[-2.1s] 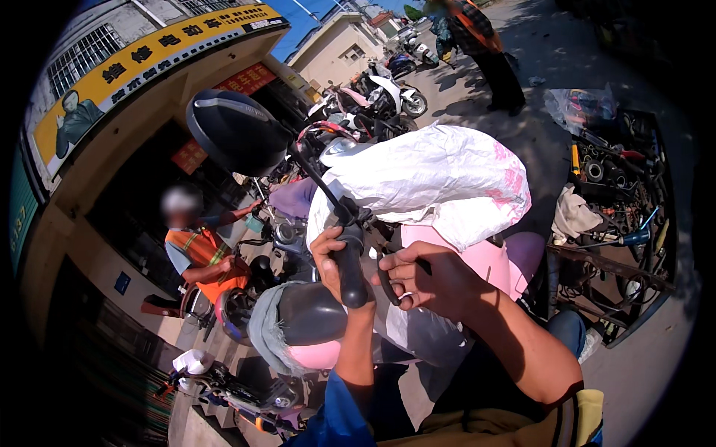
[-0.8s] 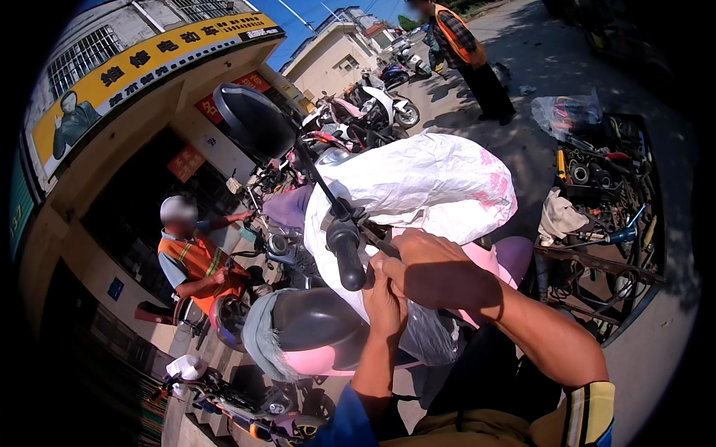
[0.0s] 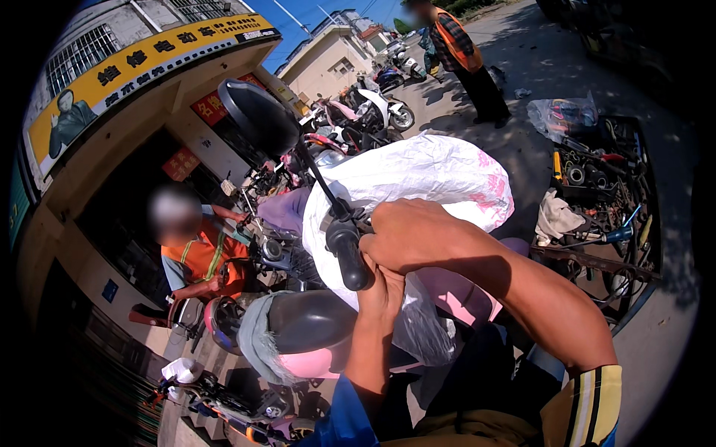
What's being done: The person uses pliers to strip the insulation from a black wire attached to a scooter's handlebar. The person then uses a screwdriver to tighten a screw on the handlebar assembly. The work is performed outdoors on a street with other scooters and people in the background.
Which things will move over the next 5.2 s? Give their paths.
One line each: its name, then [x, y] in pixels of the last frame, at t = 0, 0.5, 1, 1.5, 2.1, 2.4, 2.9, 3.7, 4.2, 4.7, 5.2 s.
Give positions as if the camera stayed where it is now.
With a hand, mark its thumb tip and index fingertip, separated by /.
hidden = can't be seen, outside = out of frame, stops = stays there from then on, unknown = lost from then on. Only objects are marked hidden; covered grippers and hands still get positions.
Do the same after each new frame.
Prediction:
left hand: [365, 240]/[378, 225] [363, 255]/[370, 245] [323, 268]/[332, 258] stops
right hand: [368, 243]/[394, 246] [365, 251]/[377, 255] [369, 242]/[381, 251] [366, 252]/[378, 250] [370, 259]/[382, 251] [365, 252]/[382, 255] [373, 257]/[385, 255] [373, 273]/[386, 263] [383, 259]/[396, 250] [374, 263]/[389, 253] [380, 264]/[394, 254]

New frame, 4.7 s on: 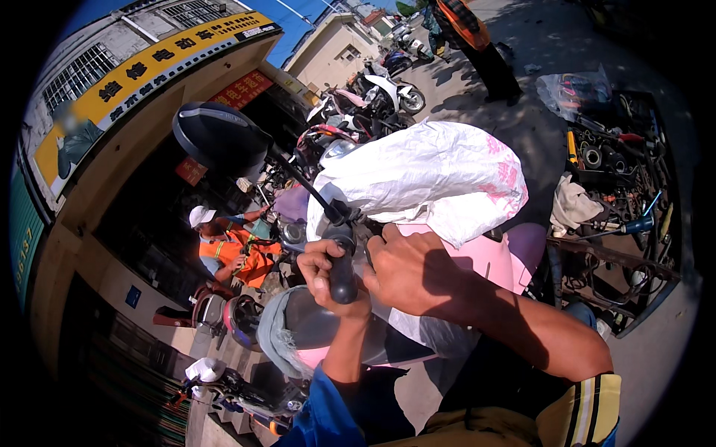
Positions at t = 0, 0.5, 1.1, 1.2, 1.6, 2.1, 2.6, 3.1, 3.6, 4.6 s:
dark metal pliers: [366, 241] [369, 244] [396, 255] [416, 250] [391, 253] [379, 251] [374, 245] [373, 239] [371, 236] [376, 242]
right hand: [371, 269]/[388, 256] [377, 269]/[393, 256] [408, 261]/[405, 278] [421, 252]/[416, 273] [399, 262]/[398, 275] [387, 242]/[383, 260] [382, 234]/[384, 252] [385, 223]/[387, 242] [382, 218]/[384, 238] [388, 244]/[389, 258]

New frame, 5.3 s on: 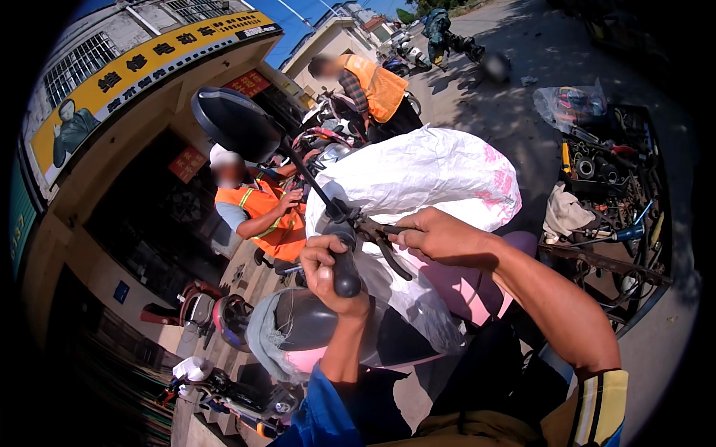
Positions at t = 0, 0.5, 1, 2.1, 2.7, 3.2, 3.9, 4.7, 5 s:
dark metal pliers: [383, 237] [389, 228] [393, 239] [395, 239] [390, 245] [454, 312] [454, 323] [454, 332] [462, 326]
pink scooter's handlebar with mirror: [340, 235] [341, 235] [345, 231] [353, 225] [349, 229] [347, 230] [345, 236] [319, 273] [326, 268]
right hand: [398, 239]/[392, 242] [410, 227]/[400, 234] [410, 241]/[407, 253] [412, 242]/[399, 257] [408, 248]/[393, 260] [468, 329]/[458, 332] [472, 336]/[460, 332] [479, 341]/[474, 346] [484, 336]/[480, 342]

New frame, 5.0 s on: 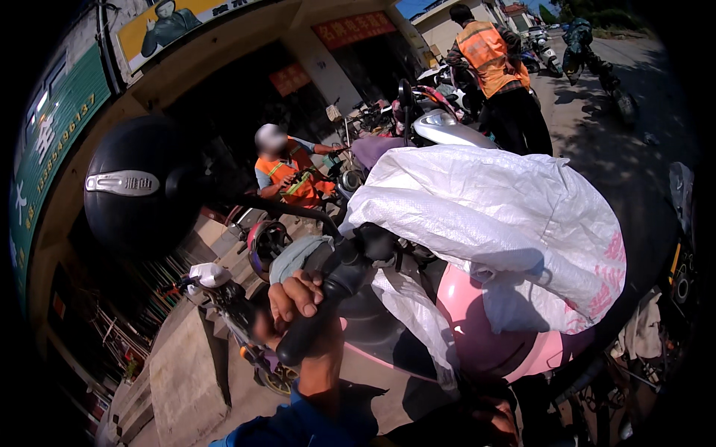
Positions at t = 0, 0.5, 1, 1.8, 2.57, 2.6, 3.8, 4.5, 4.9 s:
dark metal pliers: [465, 388] hidden hidden [464, 407] [340, 394] [333, 393] [393, 344] [392, 318] [388, 318]
pink scooter's handlebar with mirror: [346, 269] [347, 270] [340, 276] [368, 261] [389, 266] [388, 266] [389, 255] [364, 251] [372, 245]
left hand: [255, 315]/[290, 322] [260, 311]/[293, 319] [262, 317]/[292, 319] [336, 280]/[360, 241] [414, 272]/[395, 221] [415, 270]/[394, 220] [410, 254]/[377, 200] [389, 274]/[361, 211] [390, 267]/[361, 207]
right hand: [477, 412]/[470, 413] [478, 413]/[471, 413] [470, 423]/[470, 411] [400, 428]/[446, 426] [338, 384]/[383, 394] [334, 385]/[376, 395] [363, 378]/[386, 364] [372, 336]/[378, 331] [396, 307]/[377, 305]

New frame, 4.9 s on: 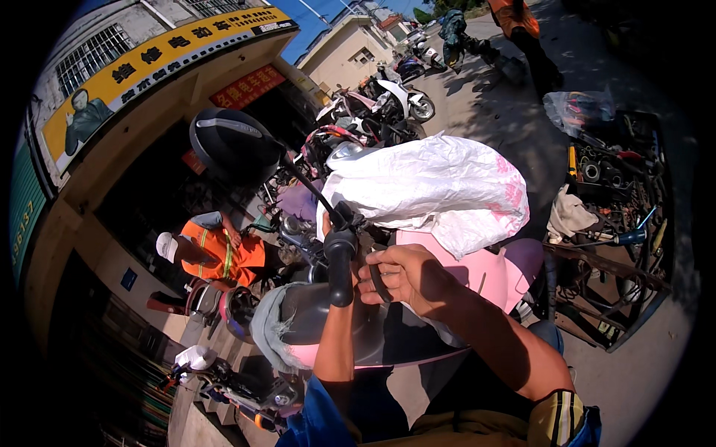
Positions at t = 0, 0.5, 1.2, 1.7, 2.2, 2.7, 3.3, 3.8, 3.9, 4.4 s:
dark metal pliers: [374, 266] [378, 264] [373, 261] [363, 246] [367, 257] [369, 247] [373, 268] [369, 271] [368, 272] [365, 264]
left hand: [359, 252]/[322, 222] [366, 237]/[332, 207] [363, 235]/[325, 210] [364, 236]/[328, 210] [354, 236]/[330, 212] [359, 234]/[328, 209] stops
right hand: [375, 253]/[363, 265] [374, 250]/[374, 267] [367, 258]/[373, 266] [356, 256]/[369, 272] [365, 246]/[365, 259] [372, 249]/[371, 261] [376, 269]/[377, 281] [369, 272]/[369, 285] [369, 269]/[368, 283] [366, 260]/[369, 273]

